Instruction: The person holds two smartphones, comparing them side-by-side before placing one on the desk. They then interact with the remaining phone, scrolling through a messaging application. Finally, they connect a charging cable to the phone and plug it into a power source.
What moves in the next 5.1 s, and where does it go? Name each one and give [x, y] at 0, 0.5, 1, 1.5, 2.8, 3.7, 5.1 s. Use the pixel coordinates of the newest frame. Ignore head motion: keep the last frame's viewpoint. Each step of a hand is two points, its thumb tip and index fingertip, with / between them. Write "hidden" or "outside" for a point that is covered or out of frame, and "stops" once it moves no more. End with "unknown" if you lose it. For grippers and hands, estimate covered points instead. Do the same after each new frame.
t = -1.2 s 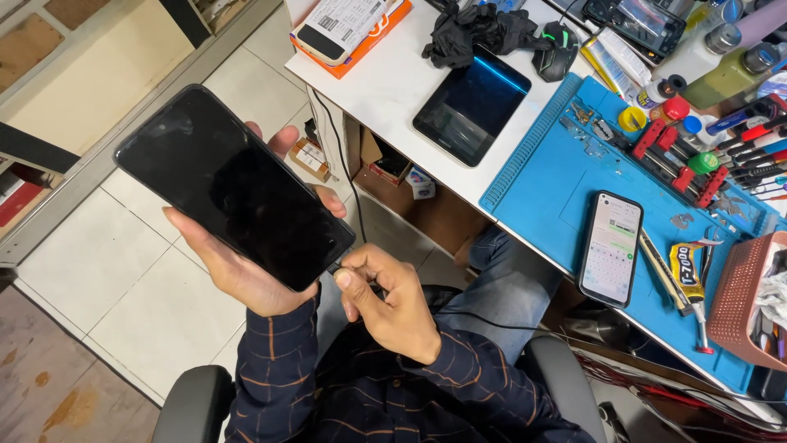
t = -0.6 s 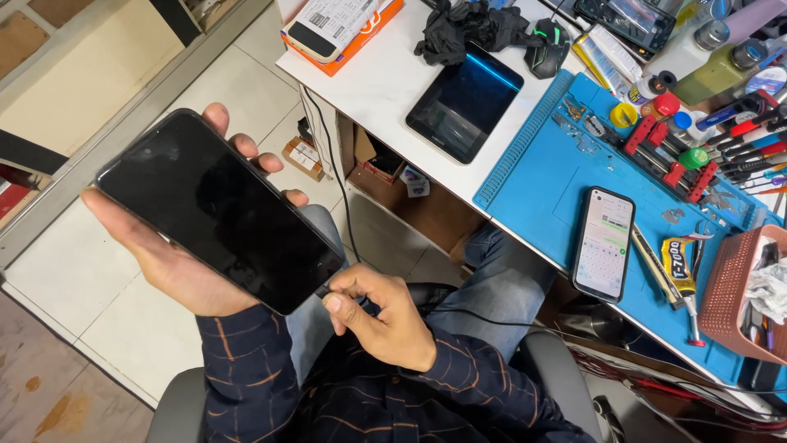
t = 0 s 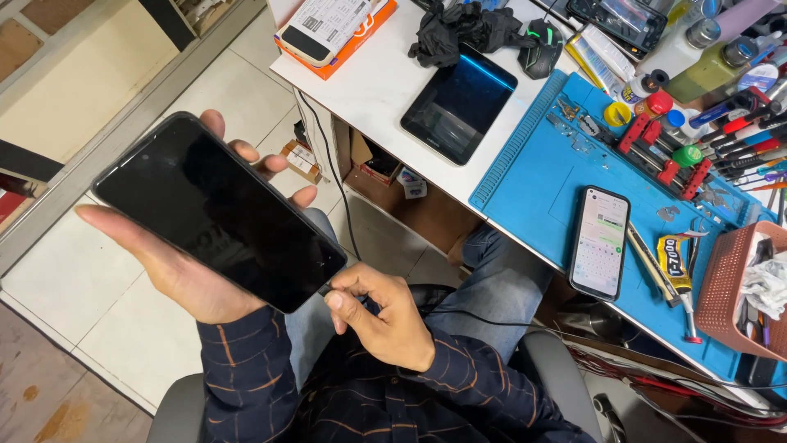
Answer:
black smartphone: [219, 212] [217, 200] [239, 219] [248, 148] [355, 33] [355, 31] [362, 43]
black charging cable: [327, 290] [325, 277] [327, 277] [326, 244] [367, 115] [366, 112] [372, 119]
black computer mouse with LED light: [540, 48] [540, 48] [540, 48] [538, 33] [520, 42] stops
left hand: [88, 222]/[217, 118] [132, 250]/[214, 119] [158, 248]/[210, 127] [194, 148]/[234, 92] [323, 13]/[370, 9] [323, 11]/[367, 8] [336, 35]/[371, 22]
right hand: [329, 297]/[332, 305] [320, 283]/[332, 276] [325, 283]/[335, 283] [530, 42]/[551, 5] [504, 52]/[518, 18] [506, 49]/[522, 13] [506, 49]/[523, 12]

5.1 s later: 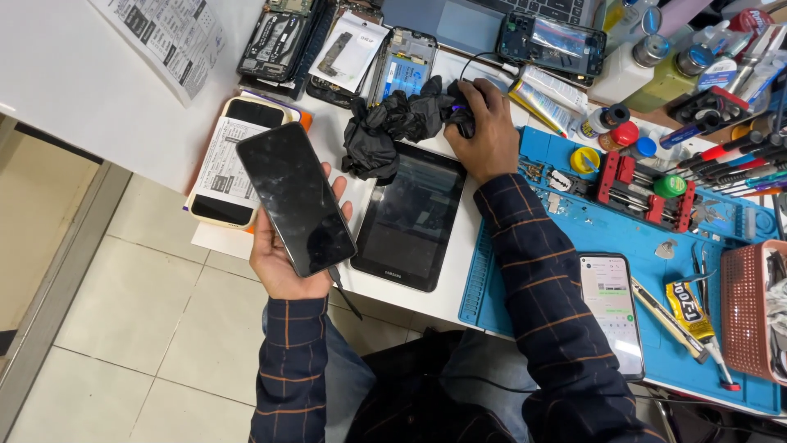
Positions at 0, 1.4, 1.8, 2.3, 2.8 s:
black smartphone: [296, 198] [299, 202] [299, 202] [329, 218] [339, 267]
black charging cable: [336, 277] [335, 282] [335, 283] [343, 314] [377, 416]
left hand: [264, 206]/[299, 169] [260, 209]/[307, 169] [259, 209]/[308, 169] [273, 230]/[341, 180] [262, 296]/[341, 214]

